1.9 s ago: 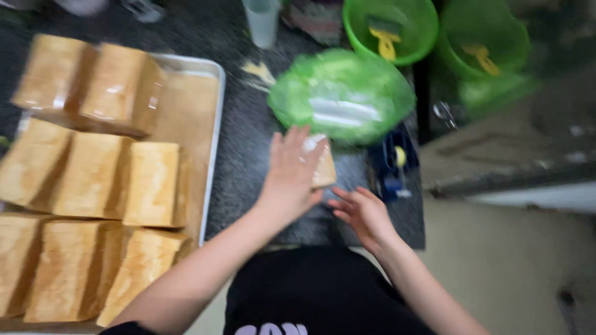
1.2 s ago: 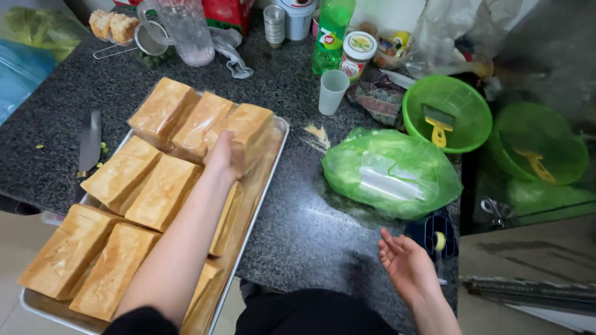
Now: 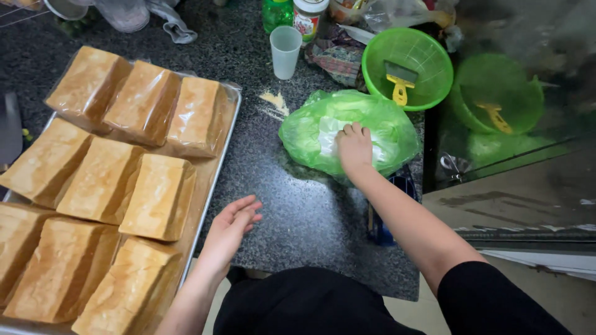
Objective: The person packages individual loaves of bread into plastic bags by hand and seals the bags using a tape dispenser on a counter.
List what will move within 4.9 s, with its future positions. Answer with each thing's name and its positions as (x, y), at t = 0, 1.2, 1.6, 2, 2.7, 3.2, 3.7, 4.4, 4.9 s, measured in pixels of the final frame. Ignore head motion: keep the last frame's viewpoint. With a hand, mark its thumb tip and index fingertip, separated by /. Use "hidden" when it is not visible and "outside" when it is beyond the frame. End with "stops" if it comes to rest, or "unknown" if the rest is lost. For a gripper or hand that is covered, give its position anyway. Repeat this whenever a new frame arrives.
bread loaf: (158, 196) (158, 196) (158, 196) (158, 196) (158, 196) (167, 189) (170, 179) (287, 187) (278, 201)
clear plastic bag: (341, 138) (355, 154) (306, 208) (172, 190) (240, 208) (208, 222) (205, 198) (311, 200) (312, 183)
left hand: (251, 210)/(254, 199) (319, 179)/(319, 173) (289, 162)/(287, 182) (136, 183)/(148, 183) (194, 208)/(202, 216) (171, 237)/(184, 234) (176, 214)/(174, 212) (274, 186)/(274, 185) (273, 157)/(282, 161)
right hand: (341, 140)/(342, 139) (403, 122)/(407, 122) (411, 118)/(413, 120) (399, 106)/(403, 105) (239, 244)/(238, 195) (181, 150)/(181, 147) (227, 143)/(223, 142) (318, 225)/(308, 211) (347, 217)/(346, 217)

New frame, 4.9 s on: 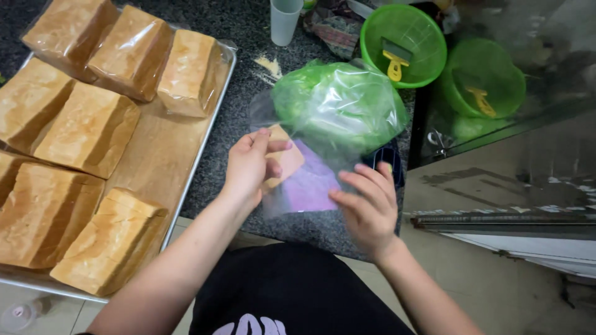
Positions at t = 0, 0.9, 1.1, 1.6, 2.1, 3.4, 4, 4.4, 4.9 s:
clear plastic bag: (303, 158) (355, 162) (365, 178) (396, 124) (324, 210) (310, 194) (302, 193) (259, 124) (283, 114)
left hand: (264, 128)/(273, 134) (363, 134)/(357, 125) (364, 143)/(375, 127) (332, 24)/(355, 12) (222, 133)/(236, 131) (250, 185)/(257, 179) (289, 206)/(306, 199) (154, 120)/(184, 101) (249, 167)/(258, 168)
right hand: (336, 192)/(336, 191) (403, 126)/(400, 129) (410, 132)/(412, 128) (454, 9)/(442, 34) (320, 119)/(312, 116) (297, 142)/(294, 132) (287, 135)/(282, 129) (292, 140)/(285, 138) (283, 149)/(281, 142)

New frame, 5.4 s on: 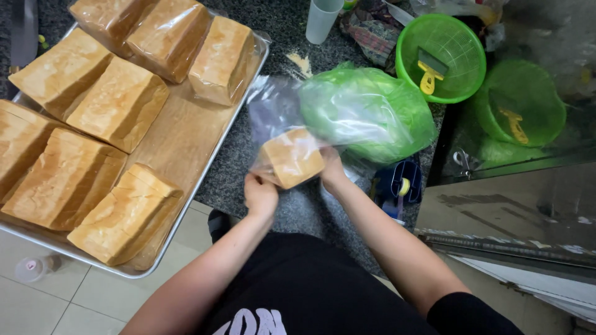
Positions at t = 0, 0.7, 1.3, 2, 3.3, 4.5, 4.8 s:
bread loaf: (292, 158) (294, 157) (282, 166) (285, 164) (286, 161) (301, 150) (297, 153)
clear plastic bag: (293, 130) (288, 150) (273, 150) (283, 160) (289, 146) (301, 134) (298, 139)
left hand: (265, 173)/(262, 173) (267, 157)/(261, 145) (284, 207)/(269, 174) (265, 172)/(261, 179) (239, 135)/(248, 142) (287, 154)/(275, 127) (289, 188)/(296, 154)
right hand: (305, 154)/(304, 147) (303, 154)/(295, 147) (324, 182)/(312, 175) (326, 163)/(328, 162) (341, 139)/(354, 152) (296, 173)/(304, 144) (302, 167)/(300, 148)

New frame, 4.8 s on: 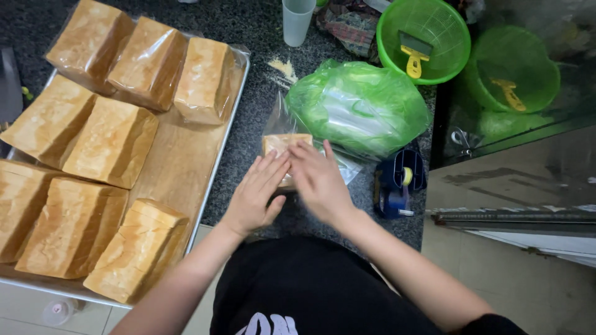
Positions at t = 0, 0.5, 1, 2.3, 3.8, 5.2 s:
bread loaf: (287, 159) (285, 170) (282, 167) (285, 168) (291, 170) (296, 170)
clear plastic bag: (286, 144) (285, 158) (282, 154) (284, 163) (291, 167) (297, 168)
left hand: (285, 195)/(286, 161) (277, 199)/(292, 171) (275, 196)/(289, 167) (275, 194)/(289, 164) (285, 199)/(296, 174) (286, 202)/(297, 181)
right hand: (295, 171)/(290, 153) (273, 135)/(263, 123) (287, 144)/(274, 107) (281, 155)/(270, 145) (421, 223)/(411, 220) (310, 201)/(334, 190)

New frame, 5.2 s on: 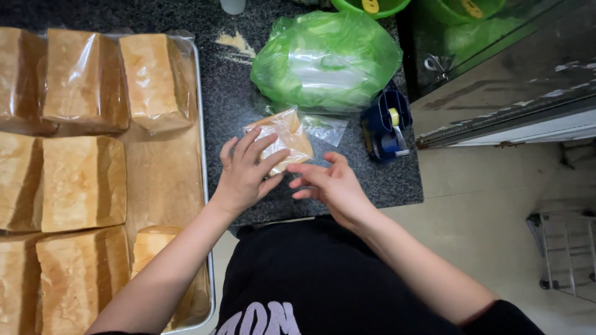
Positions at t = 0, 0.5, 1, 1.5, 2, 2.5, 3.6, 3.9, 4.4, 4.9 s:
bread loaf: (280, 141) (276, 139) (276, 142) (182, 175) (139, 171) stops
bread loaf: (84, 182) (84, 182) (84, 182) (84, 182) (84, 182) (84, 182) (162, 119) (247, 135) (255, 146) (259, 151)
clear plastic bag: (280, 140) (276, 138) (275, 139) (182, 175) (139, 171) stops
clear plastic bag: (322, 128) (322, 128) (322, 128) (322, 128) (322, 128) (322, 128) (322, 128) (322, 128) (322, 128) (339, 43)
left hand: (282, 175)/(287, 152) (273, 172)/(294, 164) (293, 174)/(291, 121) (149, 199)/(114, 204) (133, 181)/(139, 175) (100, 205)/(81, 218) (190, 165)/(153, 129) (270, 178)/(266, 146) (281, 177)/(285, 163) (295, 93)/(260, 89)
right hand: (307, 167)/(325, 150) (337, 167)/(325, 175) (340, 160)/(327, 164) (286, 165)/(285, 169) (233, 166)/(234, 167) (141, 155)/(135, 151) (214, 131)/(194, 142) (283, 147)/(264, 151) (324, 98)/(354, 61) (391, 46)/(385, 52)

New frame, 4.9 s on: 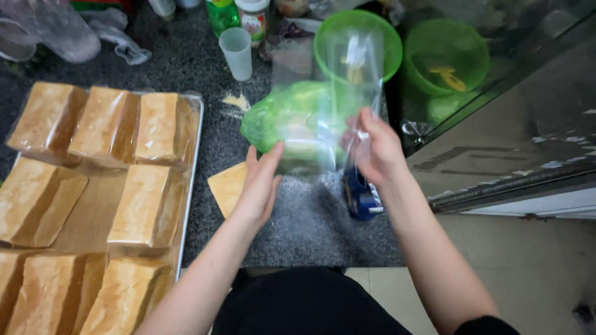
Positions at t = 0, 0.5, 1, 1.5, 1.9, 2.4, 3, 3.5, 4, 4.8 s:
clear plastic bag: (326, 107) (340, 149) (298, 146) (257, 140) (250, 121) (249, 139) (213, 97) (235, 154) (243, 171) (241, 169)
left hand: (278, 147)/(257, 142) (307, 148)/(305, 136) (267, 126)/(270, 122) (254, 142)/(242, 154) (207, 112)/(182, 96) (239, 146)/(216, 121) (186, 133)/(171, 107) (212, 195)/(204, 173) (227, 224)/(224, 222) (227, 218)/(225, 210)
right hand: (368, 111)/(363, 116) (393, 134)/(381, 132) (329, 166)/(351, 155) (273, 168)/(295, 128) (288, 117)/(284, 101) (278, 133)/(269, 104) (262, 124)/(238, 103) (279, 179)/(288, 171) (286, 203)/(287, 201) (286, 195)/(279, 193)

